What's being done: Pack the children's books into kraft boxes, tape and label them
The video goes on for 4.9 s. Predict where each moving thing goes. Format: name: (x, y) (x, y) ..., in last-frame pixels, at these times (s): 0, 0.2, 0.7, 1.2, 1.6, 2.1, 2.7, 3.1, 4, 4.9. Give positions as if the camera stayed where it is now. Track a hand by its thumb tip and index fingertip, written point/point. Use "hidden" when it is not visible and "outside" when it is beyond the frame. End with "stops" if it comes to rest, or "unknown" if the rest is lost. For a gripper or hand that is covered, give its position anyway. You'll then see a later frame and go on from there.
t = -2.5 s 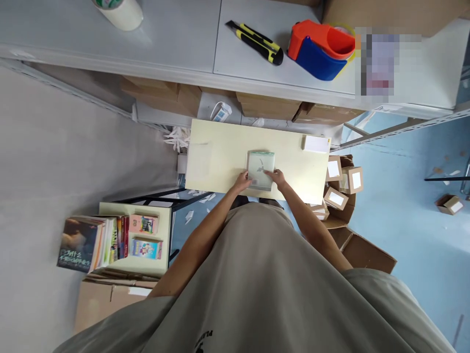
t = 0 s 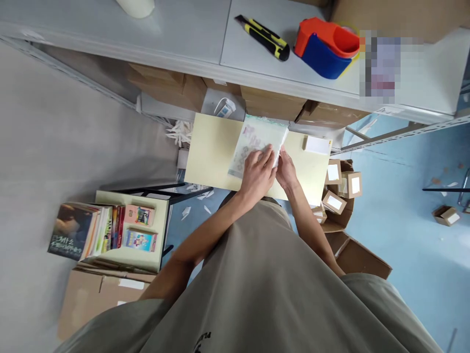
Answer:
pale green children's books: (258, 146) (241, 139) (209, 138) stops
kraft cardboard box with white labels: (95, 299) (95, 299) (95, 299) (95, 299) (95, 299) (95, 299) (90, 334) (98, 328) (111, 300) (255, 200)
left hand: (274, 167)/(279, 150) (246, 161)/(251, 145) (204, 146)/(208, 139) unknown
right hand: (282, 146)/(268, 145) (253, 139)/(246, 144) (200, 134)/(210, 134) (191, 146)/(201, 141) (181, 174)/(190, 167) (157, 247)/(167, 238) (162, 281)/(161, 281) (147, 302)/(151, 296) (147, 325)/(178, 289) (324, 211)/(331, 198)

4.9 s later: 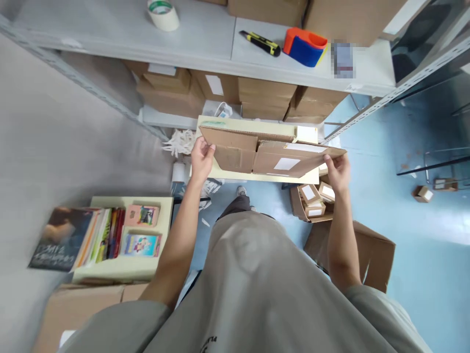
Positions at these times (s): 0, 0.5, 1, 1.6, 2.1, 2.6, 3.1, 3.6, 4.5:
kraft cardboard box with white labels: (268, 155) (280, 132) (277, 142) (273, 141) (275, 136) (278, 133) (278, 135) (276, 135) (280, 130)
left hand: (217, 142)/(212, 139) (239, 118)/(240, 117) (246, 127)/(242, 119) (255, 128)/(242, 126) (255, 145)/(249, 141) (259, 135)/(247, 102) (256, 131)/(253, 125) (256, 130)/(252, 126) (296, 69)/(292, 66)
right hand: (326, 156)/(328, 152) (321, 147)/(322, 147) (315, 138)/(306, 144) (304, 131)/(299, 138) (315, 144)/(307, 142) (309, 129)/(321, 108) (309, 128)/(306, 127) (309, 127)/(305, 127) (294, 49)/(297, 53)

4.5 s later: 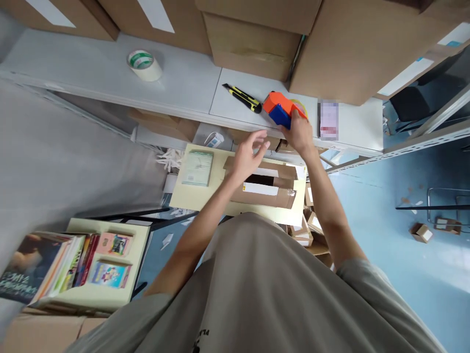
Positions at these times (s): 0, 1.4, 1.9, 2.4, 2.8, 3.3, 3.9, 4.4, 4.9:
orange and blue tape dispenser: (282, 110) (244, 187) (233, 192) (250, 170) (234, 166) (229, 167) (227, 170) (277, 186) (279, 193)
left hand: (270, 143)/(269, 135) (218, 174)/(227, 177) (219, 181)/(222, 187) (214, 170)/(214, 178) (226, 171)/(227, 179) (233, 178)/(229, 169) (245, 187)/(242, 178) (239, 186)/(241, 176) (239, 180)/(238, 185)
right hand: (275, 116)/(282, 112) (242, 200)/(252, 191) (224, 198)/(248, 199) (234, 175)/(270, 180) (225, 170)/(251, 174) (215, 171)/(246, 178) (214, 175)/(245, 176) (271, 188)/(289, 193) (274, 194)/(289, 199)

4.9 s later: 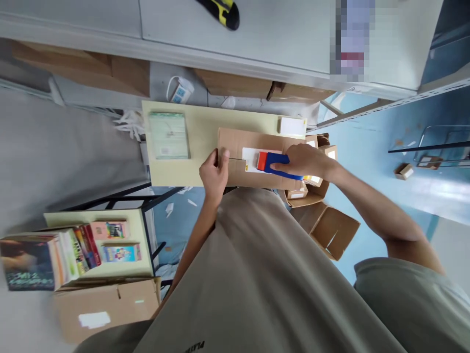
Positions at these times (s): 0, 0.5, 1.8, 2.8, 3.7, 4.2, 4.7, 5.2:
kraft cardboard box with white labels: (256, 159) (246, 159) (235, 159) (256, 158) (238, 157) (237, 150) (235, 148) (245, 136)
orange and blue tape dispenser: (278, 165) (324, 169) (304, 152) (296, 6) stops
left hand: (225, 151)/(225, 157) (210, 152)/(212, 166) (206, 143)/(188, 132) (231, 123)/(214, 104) (188, 162)/(190, 166) (200, 183)/(203, 179) (183, 130)/(195, 138) unknown
right hand: (271, 167)/(290, 170) (315, 173)/(339, 178) (304, 157)/(309, 159) (305, 99)/(309, 74) (266, 178)/(269, 171) (265, 181)/(263, 181) (275, 146)/(268, 146) (284, 157)/(272, 148)

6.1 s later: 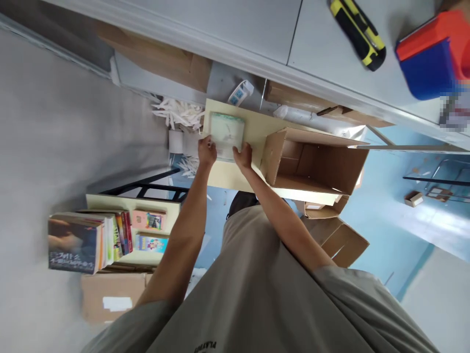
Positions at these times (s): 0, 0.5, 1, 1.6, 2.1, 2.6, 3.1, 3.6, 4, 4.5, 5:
pale green children's books: (226, 135) (216, 132) (291, 157) (379, 181) (304, 166) (305, 169) (347, 179) (347, 179) hidden hidden hidden
kraft cardboard box with white labels: (314, 165) (314, 165) (314, 165) (314, 165) (314, 165) (314, 165) (314, 165) (286, 149) (288, 153) (288, 154) (293, 155)
right hand: (228, 142)/(238, 142) (210, 142)/(218, 139) (309, 189)/(300, 160) (370, 177)/(373, 159) unknown

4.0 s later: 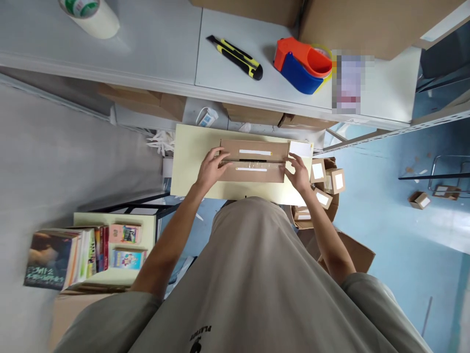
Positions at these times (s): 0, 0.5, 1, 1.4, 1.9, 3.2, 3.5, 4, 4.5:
orange and blue tape dispenser: (303, 66) (303, 66) (303, 66) (298, 65) (288, 122) (215, 173) (218, 175) (211, 158) (211, 155)
left hand: (229, 162)/(230, 155) (230, 158)/(229, 156) (233, 152)/(233, 153) (284, 97)/(283, 92) (270, 153)/(266, 143) (200, 165)/(203, 166) (208, 166)/(211, 170) (214, 153)/(212, 160) (224, 158)/(223, 157)
right hand: (283, 167)/(283, 155) (281, 166)/(278, 161) (286, 160)/(283, 154) (295, 80)/(303, 62) (275, 136)/(281, 127) (210, 187)/(226, 174) (210, 183)/(235, 179) (196, 165)/(231, 165) (197, 162)/(229, 162)

